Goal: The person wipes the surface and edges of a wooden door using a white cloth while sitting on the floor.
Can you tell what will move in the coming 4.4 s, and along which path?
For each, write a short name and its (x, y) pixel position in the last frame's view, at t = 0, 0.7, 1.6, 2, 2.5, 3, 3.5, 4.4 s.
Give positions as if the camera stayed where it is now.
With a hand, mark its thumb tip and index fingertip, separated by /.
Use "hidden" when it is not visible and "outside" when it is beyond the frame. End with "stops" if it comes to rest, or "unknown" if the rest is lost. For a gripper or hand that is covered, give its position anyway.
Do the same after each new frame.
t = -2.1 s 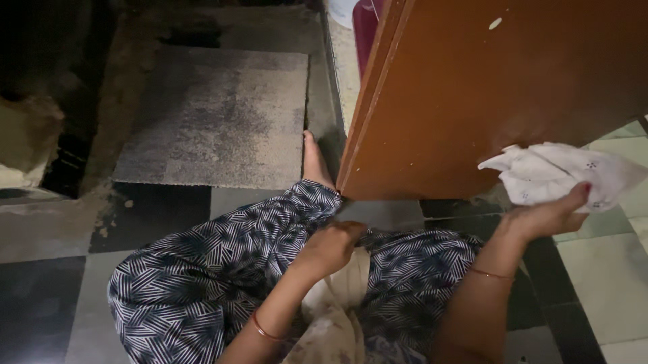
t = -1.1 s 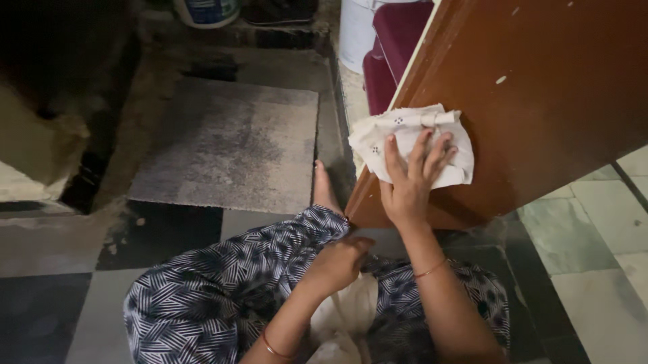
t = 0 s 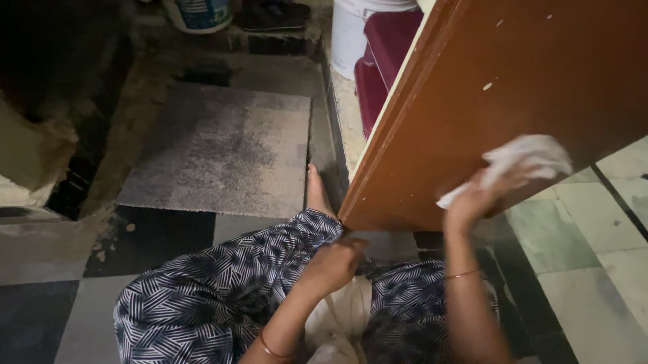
white patterned cloth: (516, 162) (482, 173) (442, 146) (405, 151) (354, 211) (352, 223) (431, 133) (516, 188)
left hand: (355, 258)/(366, 246) (353, 257)/(364, 244) (357, 257)/(362, 245) (352, 256)/(360, 243) (343, 253)/(352, 245) (339, 252)/(348, 247) (345, 255)/(355, 244) (346, 257)/(359, 248)
right hand: (484, 173)/(520, 166) (459, 190)/(472, 167) (408, 167)/(431, 140) (383, 158)/(375, 134) (356, 232)/(347, 211) (347, 236)/(337, 227) (415, 142)/(434, 110) (556, 181)/(556, 176)

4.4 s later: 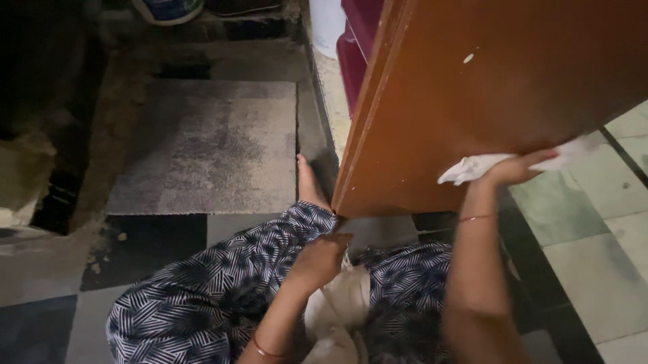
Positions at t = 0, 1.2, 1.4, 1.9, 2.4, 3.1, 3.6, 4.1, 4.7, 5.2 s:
white patterned cloth: (511, 162) (430, 183) (437, 208) (376, 220) (384, 211) (342, 234) (306, 209) (371, 235) (401, 245) (329, 246)
left hand: (339, 249)/(351, 238) (343, 248)/(344, 233) (342, 249)/(343, 234) (351, 253)/(353, 244) (350, 254)/(348, 251) (300, 207)/(311, 182) (254, 195)/(276, 181) (289, 214)/(297, 203) (358, 261)/(359, 254) (321, 219)/(314, 210)
right hand: (552, 152)/(552, 146) (422, 185)/(448, 174) (451, 188)/(463, 184) (373, 207)/(376, 198) (403, 200)/(390, 189) (372, 240)/(359, 224) (371, 230)/(364, 225) (435, 201)/(425, 192) (432, 199)/(417, 186) (386, 202)/(371, 202)

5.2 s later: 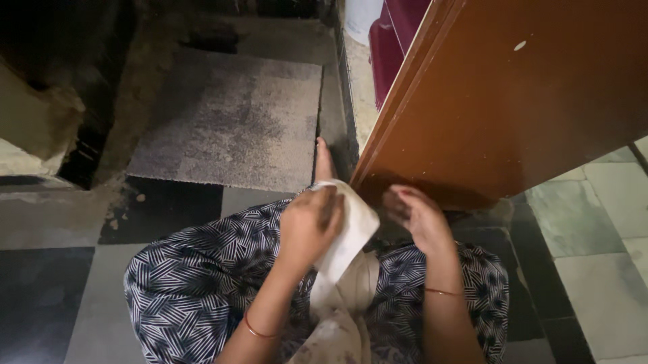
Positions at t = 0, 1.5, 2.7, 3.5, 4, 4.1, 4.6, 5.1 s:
white patterned cloth: (346, 227) (382, 220) (397, 225) (400, 230) (369, 216) (366, 215) (334, 192) (359, 220)
left hand: (340, 201)/(334, 191) (351, 214)/(357, 185) (372, 248)/(372, 233) (352, 214)/(355, 200) (285, 183)/(321, 144) (288, 182)/(321, 143) (325, 199)/(345, 187) (347, 199)/(364, 194)
right hand: (404, 193)/(389, 191) (393, 219)/(397, 196) (426, 234)/(420, 216) (457, 209)/(452, 201) (424, 198)/(413, 190) (420, 197)/(407, 188) (326, 237)/(329, 203) (366, 221)/(365, 194)

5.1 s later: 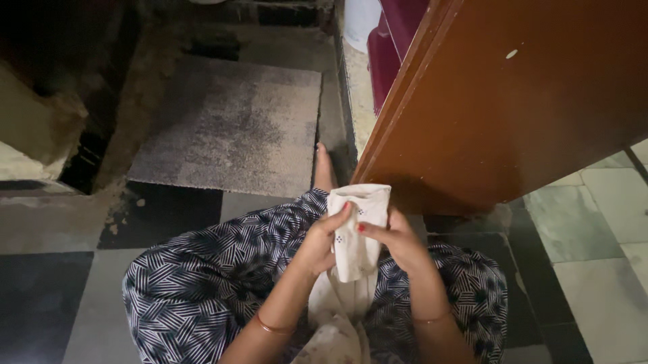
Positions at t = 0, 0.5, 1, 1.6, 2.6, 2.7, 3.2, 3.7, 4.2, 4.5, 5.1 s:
white patterned cloth: (358, 224) (377, 229) (450, 182) (459, 107) (620, 39) outside outside (412, 129) (538, 149) (538, 194) (392, 173)
left hand: (347, 204)/(363, 199) (351, 205)/(353, 189) (349, 207)/(342, 182) (345, 204)/(352, 192) (336, 200)/(346, 195) (334, 200)/(345, 195) (340, 200)/(349, 195) (331, 198)/(341, 192) (332, 198)/(341, 196) (342, 202)/(349, 200) (326, 197)/(333, 195)
right hand: (365, 226)/(365, 199) (388, 227)/(382, 213) (451, 183)/(462, 180) (413, 115)/(413, 93) (590, 53)/(638, 20) (639, 58)/outside (635, 104)/outside (391, 145)/(381, 118) (493, 156)/(529, 147) (529, 185)/(543, 187) (375, 187)/(365, 170)

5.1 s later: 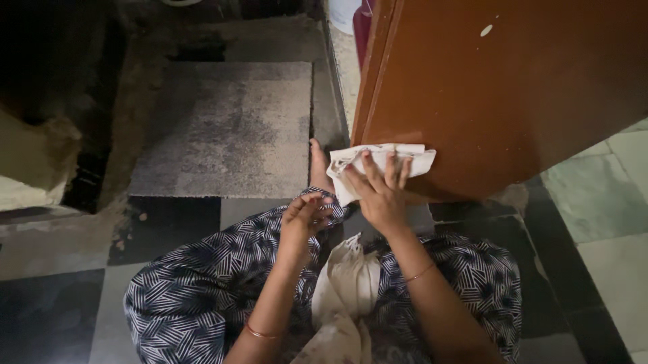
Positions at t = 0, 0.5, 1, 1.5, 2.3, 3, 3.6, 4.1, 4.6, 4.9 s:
white patterned cloth: (379, 167) (519, 148) (494, 166) (376, 185) (413, 181) (481, 151) (483, 150) (492, 161) (392, 179) (409, 178)
right hand: (363, 183)/(350, 166) (499, 164)/(521, 153) (467, 170)/(494, 164) (371, 194)/(370, 182) (428, 179)/(438, 168) (457, 165)/(481, 145) (477, 165)/(484, 146) (467, 179)/(500, 159) (377, 196)/(374, 176) (402, 193)/(405, 173)

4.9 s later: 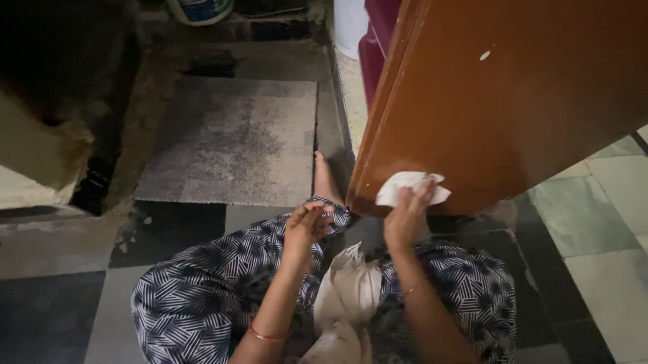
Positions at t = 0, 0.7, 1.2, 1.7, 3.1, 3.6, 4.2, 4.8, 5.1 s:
white patterned cloth: (410, 189) (438, 218) (367, 217) (400, 192) (379, 220) (443, 178) (448, 173) (424, 215) (504, 155)
right hand: (403, 203)/(407, 184) (444, 197)/(461, 197) (374, 211)/(372, 202) (412, 194)/(411, 185) (378, 226)/(385, 224) (452, 176)/(485, 162) (464, 162)/(492, 154) (435, 203)/(443, 201) (502, 154)/(537, 151)

